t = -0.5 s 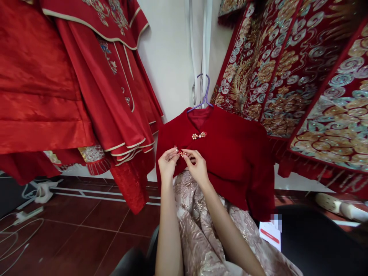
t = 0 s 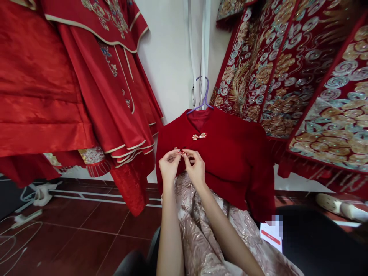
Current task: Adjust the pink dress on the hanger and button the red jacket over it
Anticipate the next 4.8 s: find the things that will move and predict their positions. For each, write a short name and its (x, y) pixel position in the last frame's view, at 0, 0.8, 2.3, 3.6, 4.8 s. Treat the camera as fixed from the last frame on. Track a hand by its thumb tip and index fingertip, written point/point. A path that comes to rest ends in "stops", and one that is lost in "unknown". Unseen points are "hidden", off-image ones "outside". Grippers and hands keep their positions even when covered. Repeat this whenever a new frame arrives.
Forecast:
left hand: (181, 154)/(179, 150) (179, 156)/(180, 154) (182, 171)/(179, 160) (178, 168)/(178, 170) (187, 177)/(180, 169)
right hand: (187, 155)/(184, 152) (184, 154)/(182, 152) (198, 182)/(196, 178) (196, 179)/(196, 179) (187, 171)/(188, 169)

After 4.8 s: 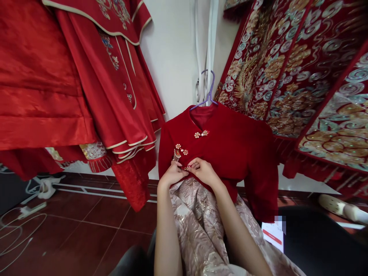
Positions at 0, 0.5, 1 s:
left hand: (188, 174)/(182, 166) (181, 168)/(179, 164) (187, 170)/(185, 168)

